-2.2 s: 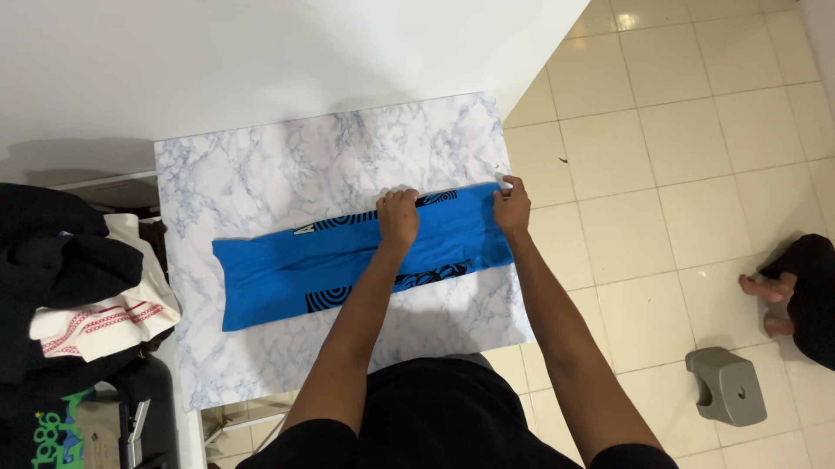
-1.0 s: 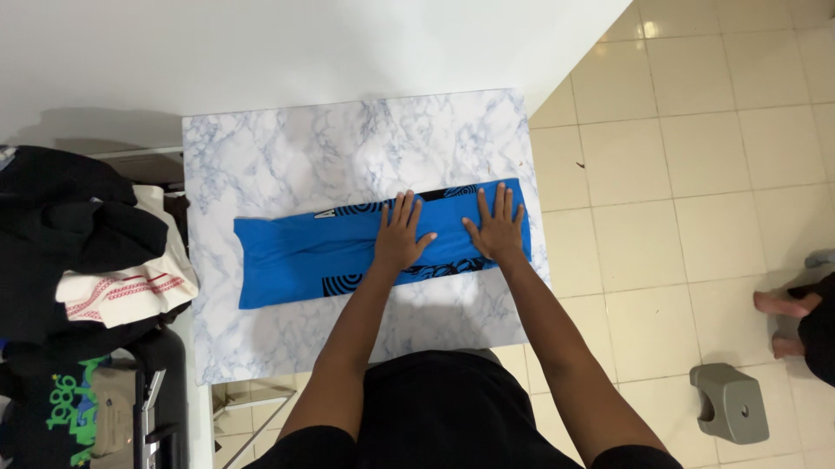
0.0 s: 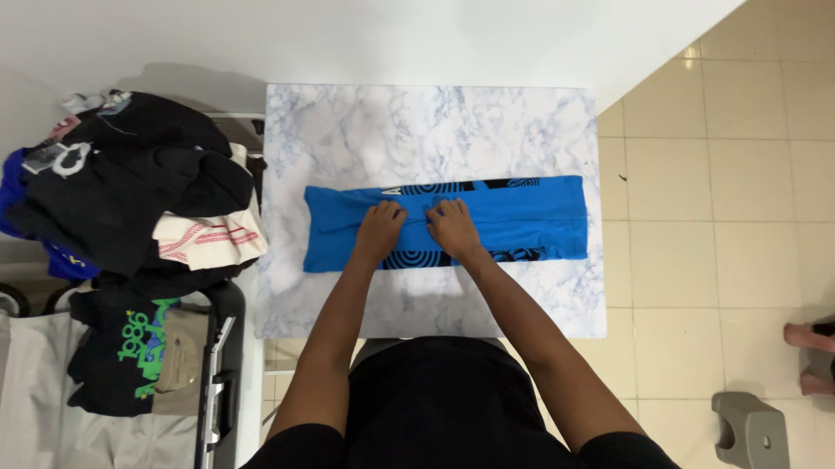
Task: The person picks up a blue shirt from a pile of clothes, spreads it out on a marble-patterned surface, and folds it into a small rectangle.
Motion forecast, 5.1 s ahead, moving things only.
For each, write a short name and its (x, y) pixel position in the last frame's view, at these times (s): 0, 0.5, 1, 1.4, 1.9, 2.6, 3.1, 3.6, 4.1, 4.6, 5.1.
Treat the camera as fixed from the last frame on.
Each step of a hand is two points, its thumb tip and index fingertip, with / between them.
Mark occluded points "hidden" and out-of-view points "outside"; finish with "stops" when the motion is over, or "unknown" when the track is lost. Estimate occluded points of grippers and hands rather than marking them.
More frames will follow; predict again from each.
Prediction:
left hand: (398, 224)/(404, 215) (379, 227)/(386, 217) (361, 229)/(358, 222) (343, 213)/(340, 202) (330, 202)/(324, 204) (348, 222)/(345, 199) (364, 222)/(361, 196) (356, 226)/(352, 200) (410, 221)/(408, 195) (419, 228)/(407, 198) (445, 217)/(431, 193)
right hand: (428, 226)/(426, 213) (410, 223)/(410, 211) (414, 223)/(412, 216) (372, 229)/(369, 214) (361, 227)/(362, 217) (354, 228)/(360, 195) (366, 222)/(376, 190) (418, 214)/(433, 184) (416, 223)/(427, 193) (481, 216)/(504, 188) (471, 218)/(489, 189)

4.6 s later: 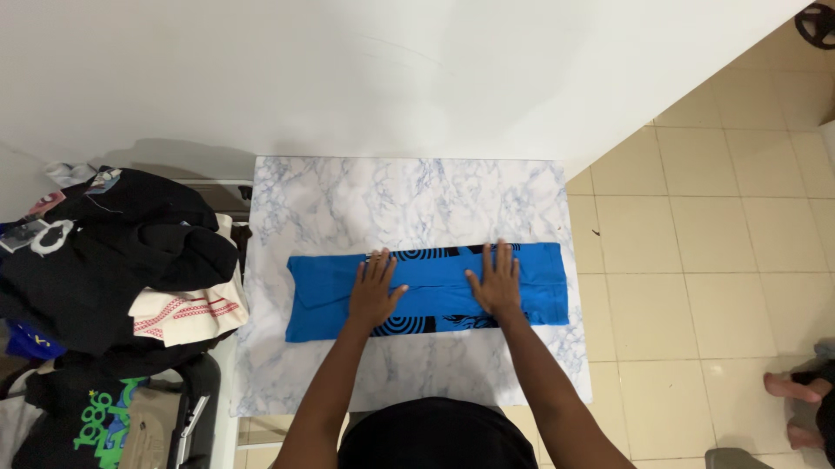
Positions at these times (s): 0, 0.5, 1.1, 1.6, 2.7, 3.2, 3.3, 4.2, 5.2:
left hand: (406, 287)/(392, 258) (431, 274)/(416, 251) (449, 290)/(440, 262) (468, 294)/(459, 268) (393, 298)/(372, 271) (399, 299)/(390, 275) (394, 306)/(379, 277) (390, 302)/(369, 275) (364, 303)/(350, 274)
right hand: (466, 271)/(487, 242) (456, 274)/(472, 244) (504, 264)/(521, 240) (474, 286)/(482, 259) (454, 292)/(468, 262) (401, 306)/(407, 274) (403, 308)/(412, 275) (414, 304)/(426, 269) (374, 302)/(380, 270)

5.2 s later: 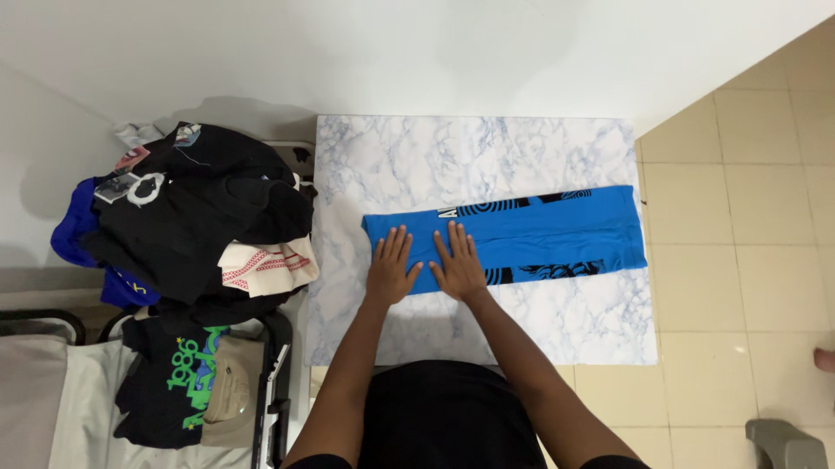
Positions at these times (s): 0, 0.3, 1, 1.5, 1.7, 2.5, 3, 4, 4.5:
left hand: (420, 264)/(408, 235) (398, 254)/(387, 229) (419, 252)/(413, 225) (406, 225)/(394, 201) (449, 230)/(443, 206) (503, 242)/(497, 218) (583, 273)/(577, 234) (603, 260)/(596, 262) (600, 259)/(591, 264)
right hand: (429, 264)/(437, 233) (452, 251)/(470, 221) (448, 242)/(464, 213) (454, 228)/(471, 203) (452, 234)/(464, 205) (521, 238)/(537, 211) (575, 237)/(594, 215) (600, 212)/(617, 208) (595, 215)/(596, 230)

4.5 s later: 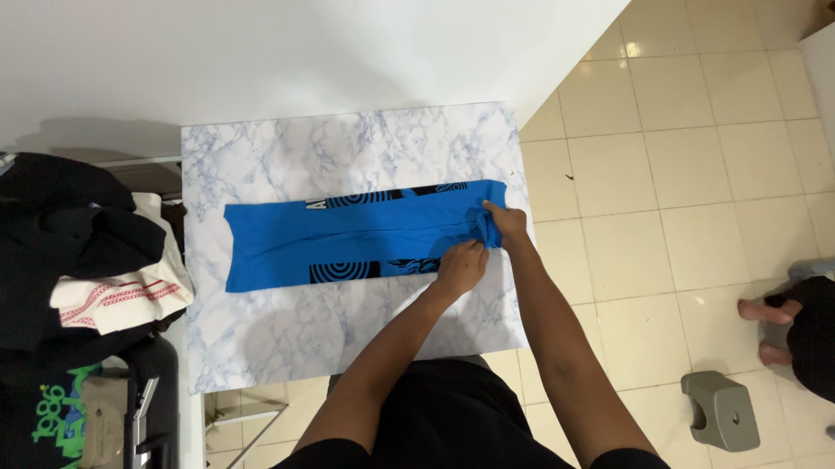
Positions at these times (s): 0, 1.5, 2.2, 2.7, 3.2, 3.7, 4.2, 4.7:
blue shirt with black print: (365, 237) (346, 240) (350, 237) (350, 238) (351, 240) (351, 239) (351, 237) (329, 239)
left hand: (485, 252)/(480, 257) (445, 256)/(446, 264) (431, 211)/(416, 205) (429, 203)/(420, 185) (452, 230)/(446, 202) (460, 256)/(454, 244) (464, 266)/(459, 259) (445, 254)/(432, 253)
right hand: (484, 205)/(490, 220) (438, 214)/(449, 207) (454, 215)/(469, 209) (452, 221)/(465, 220) (449, 246)/(466, 221) (466, 226)/(474, 217) (455, 207)/(467, 205) (420, 205)/(431, 208)

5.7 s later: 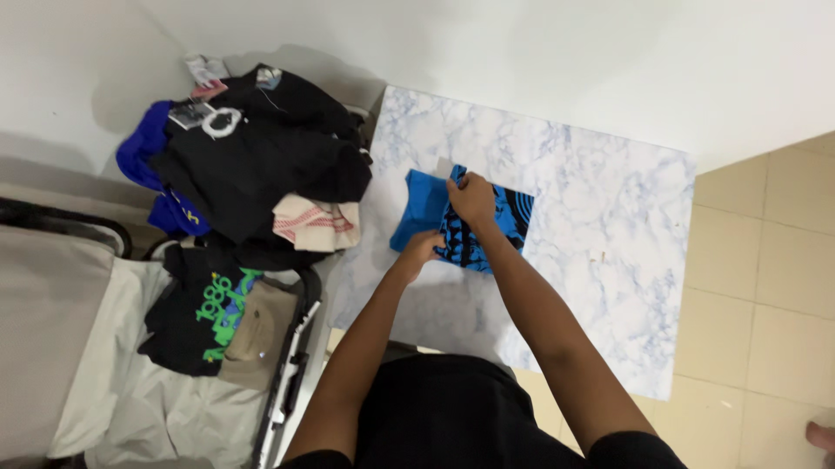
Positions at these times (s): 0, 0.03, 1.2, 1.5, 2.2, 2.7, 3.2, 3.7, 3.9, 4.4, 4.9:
left hand: (441, 238)/(444, 241) (440, 240)/(442, 243) (428, 238)/(423, 209) (427, 244)/(417, 212) (449, 216)/(442, 179) (457, 221)/(445, 186) (497, 272)/(493, 240) (474, 278)/(487, 268) (479, 276)/(473, 261) (483, 290)/(475, 240) (459, 292)/(472, 244)
right hand: (448, 182)/(461, 191) (446, 183)/(459, 192) (425, 217)/(429, 191) (439, 223)/(456, 192) (463, 221)/(485, 193) (477, 232)/(499, 205) (507, 221)/(529, 214) (525, 239)/(534, 220) (513, 245)/(516, 234) (515, 236)/(515, 237) (498, 258)/(508, 258)

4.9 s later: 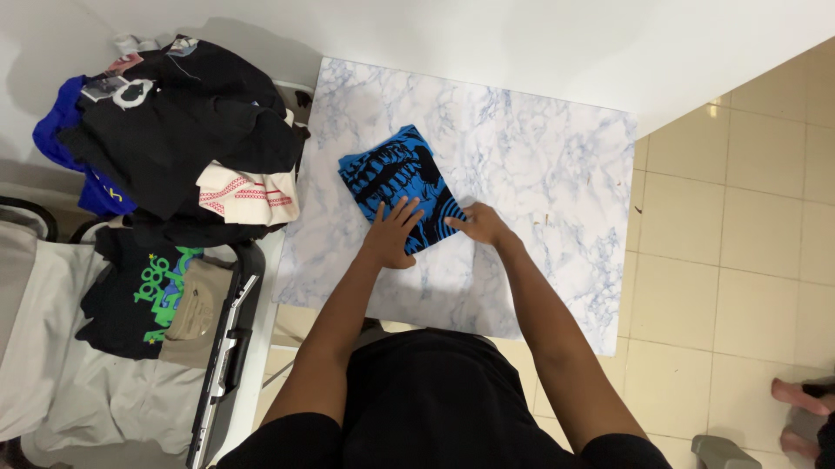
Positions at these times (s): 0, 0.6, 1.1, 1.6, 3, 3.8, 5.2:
blue shirt with black print: (401, 188) (400, 183) (389, 190) (390, 189) (388, 176) (394, 188) (404, 196)
left hand: (410, 260)/(420, 212) (403, 244)/(400, 235) (378, 245)/(368, 226) (366, 203)/(359, 216) (363, 189)/(346, 177) (360, 179)/(357, 172) (393, 200)/(393, 176)
right hand: (448, 225)/(461, 226) (468, 227)/(450, 194) (449, 223)/(430, 204) (435, 198)/(443, 201) (427, 190)/(447, 177) (438, 172)/(441, 174) (414, 203)/(427, 178)

